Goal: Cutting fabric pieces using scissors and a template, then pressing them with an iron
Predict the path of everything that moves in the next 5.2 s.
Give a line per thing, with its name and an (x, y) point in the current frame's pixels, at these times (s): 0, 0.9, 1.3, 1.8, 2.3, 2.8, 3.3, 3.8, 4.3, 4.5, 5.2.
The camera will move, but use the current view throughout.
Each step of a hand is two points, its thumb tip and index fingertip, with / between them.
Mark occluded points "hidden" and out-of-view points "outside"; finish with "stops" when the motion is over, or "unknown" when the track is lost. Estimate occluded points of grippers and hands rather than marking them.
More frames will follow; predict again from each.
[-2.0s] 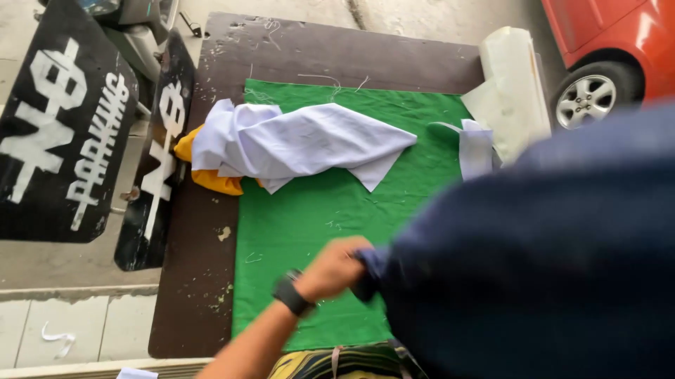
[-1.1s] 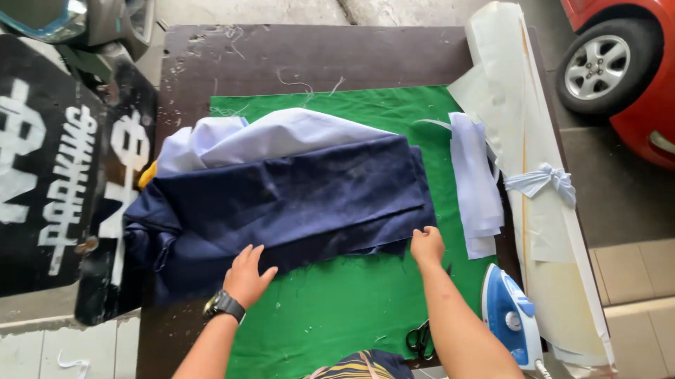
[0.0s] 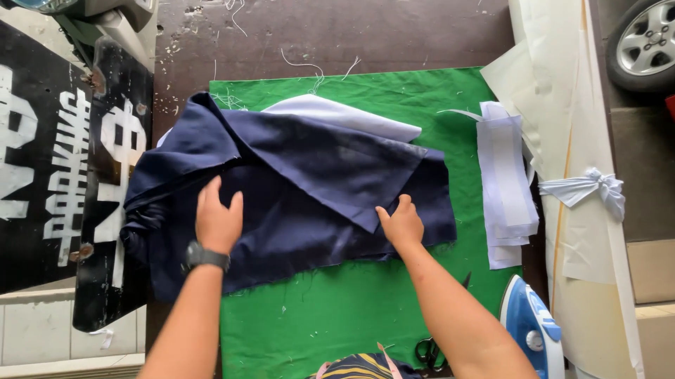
navy blue fabric: (290, 200) (289, 176) (297, 181) (294, 209) (292, 215) (291, 215) (294, 218) (293, 206) (297, 180) (288, 161) (280, 231)
left hand: (234, 196)/(214, 179) (183, 274)/(177, 281) (160, 273)/(156, 269) (210, 351)/(205, 347) (138, 338)/(152, 323) (174, 343)/(181, 340) (209, 355)/(212, 359) (234, 291)/(238, 293) (240, 200)/(238, 208) (199, 139)/(193, 153) (153, 339)/(157, 308)
right hand: (380, 207)/(400, 200) (423, 209)/(439, 211) (472, 194)/(472, 194) (451, 232)/(453, 245) (475, 270)/(478, 262) (433, 287)/(431, 291) (445, 275)/(460, 272) (426, 265)/(436, 269) (406, 213)/(413, 208) (423, 159)/(427, 161) (467, 300)/(477, 285)

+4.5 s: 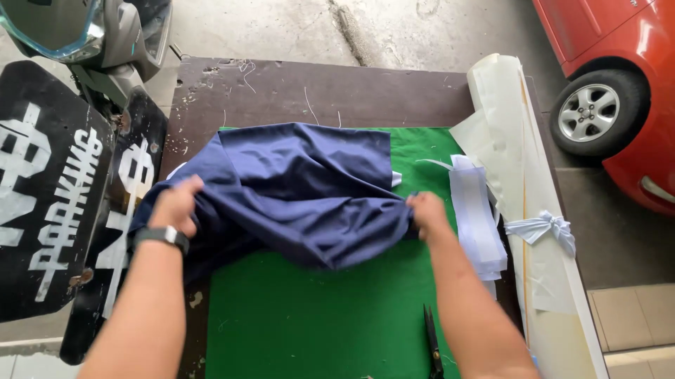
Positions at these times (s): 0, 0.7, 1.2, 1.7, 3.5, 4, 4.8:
navy blue fabric: (285, 200) (274, 266) (266, 260) (265, 259) (281, 282) stops
white rectangular fabric template: (476, 219) (476, 219) (476, 219) (476, 219) (486, 226) (486, 225) (454, 296)
left hand: (215, 173)/(205, 186) (134, 377)/(142, 342) (161, 375)/(147, 378) outside unknown
right hand: (406, 201)/(409, 204) (451, 330)/(458, 316) (420, 355)/(427, 356) (436, 362)/(445, 360) (507, 267)/(506, 271) (498, 267)/(502, 272) (456, 305)/(454, 306)

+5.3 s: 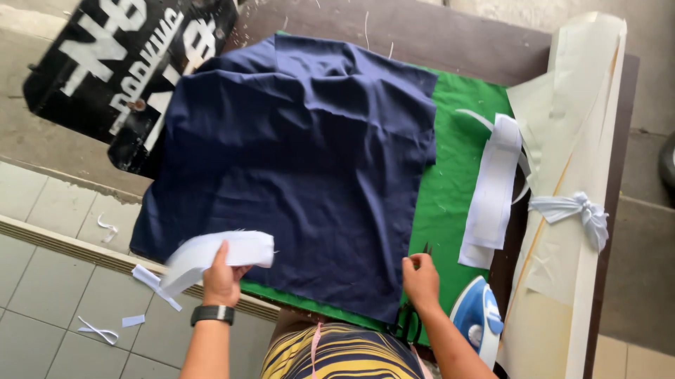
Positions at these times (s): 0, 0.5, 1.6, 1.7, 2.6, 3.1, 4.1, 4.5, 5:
white rectangular fabric template: (219, 256) (216, 274) (220, 275) (219, 275) (276, 249) (314, 201) (329, 277) stops
black tailor scissors: (411, 314) (411, 314) (411, 314) (411, 314) (411, 314) (411, 314) (449, 269) (415, 324) (371, 374)
left hand: (226, 239)/(232, 245) (234, 257)/(244, 257) (235, 258)/(245, 260) (236, 258)/(246, 261) (290, 249)/(299, 248) (265, 183)/(265, 172) (280, 271)/(276, 273) (282, 268)/(277, 269) (281, 265)/(271, 268)
right hand: (405, 258)/(410, 259) (411, 268)/(412, 273) (399, 266)/(403, 273) (405, 263)/(408, 270) (322, 268)/(317, 266) (376, 235)/(381, 230) (433, 294)/(447, 285) (389, 343)/(410, 339) outside

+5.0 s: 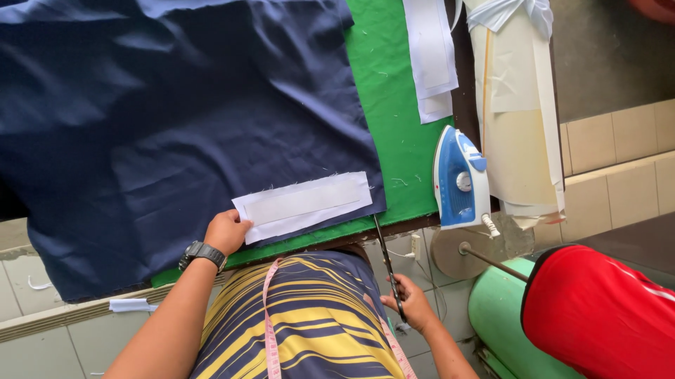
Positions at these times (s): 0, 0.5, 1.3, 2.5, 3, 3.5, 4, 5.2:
black tailor scissors: (387, 263) (379, 248) (376, 244) (420, 247) (429, 157) (433, 135) (428, 142) (420, 154)
left hand: (249, 222)/(240, 230) (249, 223)/(245, 224) (250, 223)/(246, 224) (245, 227)/(235, 225) (373, 229)/(372, 200) stops
right hand: (380, 298)/(386, 279) (370, 278)/(377, 261) (366, 272)/(374, 259) (434, 287)/(442, 263) (467, 176)/(466, 156) (473, 151)/(458, 131) (466, 156)/(447, 137) (461, 162)/(446, 151)

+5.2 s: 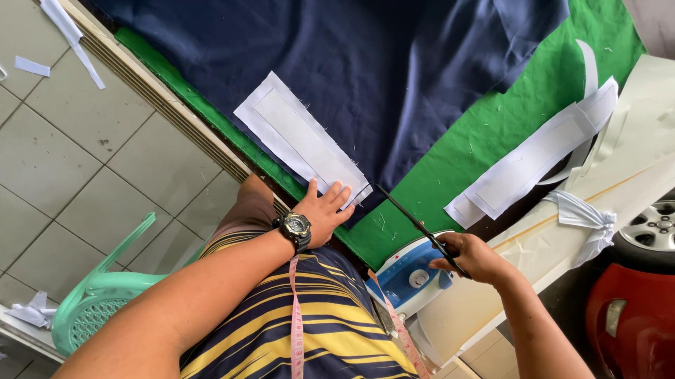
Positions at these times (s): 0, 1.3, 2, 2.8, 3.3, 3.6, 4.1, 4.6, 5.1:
black tailor scissors: (422, 228) (405, 217) (407, 218) (408, 215) (411, 215) (411, 214) (406, 212) (427, 226) (415, 217)
left hand: (327, 228)/(351, 207) (327, 228)/(350, 207) (327, 226)/(351, 207) (329, 226)/(351, 207) (331, 233)/(352, 204) (332, 233)/(353, 204) (331, 232)/(353, 204) (359, 212)/(365, 200) (362, 211)/(359, 211)
right hand: (432, 266)/(431, 247) (415, 256)/(417, 238) (415, 257)/(416, 242) (414, 254)/(415, 241) (425, 256)/(424, 239) (422, 256)/(422, 235) (417, 251)/(417, 234) (433, 268)/(435, 248) (426, 256)/(426, 238)

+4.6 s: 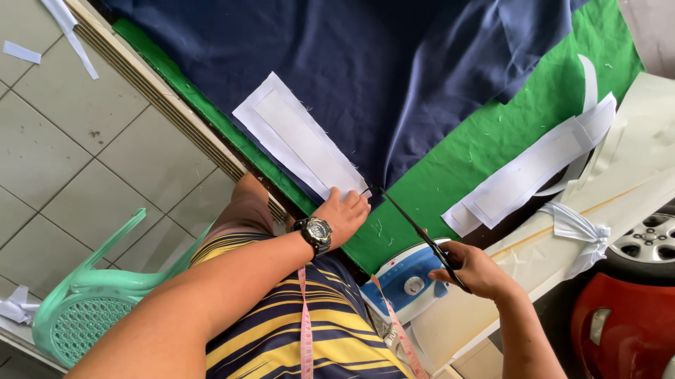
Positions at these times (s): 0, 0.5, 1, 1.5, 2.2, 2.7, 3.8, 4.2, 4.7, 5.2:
black tailor scissors: (424, 235) (412, 225) (402, 218) (396, 215) (387, 199) (377, 187) (360, 164) (352, 155) (336, 138) (319, 121)
left hand: (355, 219)/(362, 206) (359, 217)/(356, 217) (354, 227)/(356, 218) (351, 230)/(359, 217) (351, 231)/(354, 216) (342, 204)/(347, 186) (327, 185)/(309, 137) stops
right hand: (429, 277)/(430, 257) (422, 265)/(422, 246) (411, 257)/(409, 238) (404, 255)/(404, 238) (395, 238)/(396, 220) (385, 225)/(386, 208) (366, 203)/(368, 184) (359, 195)/(362, 178) (340, 175)/(344, 159) (322, 155)/(327, 141)

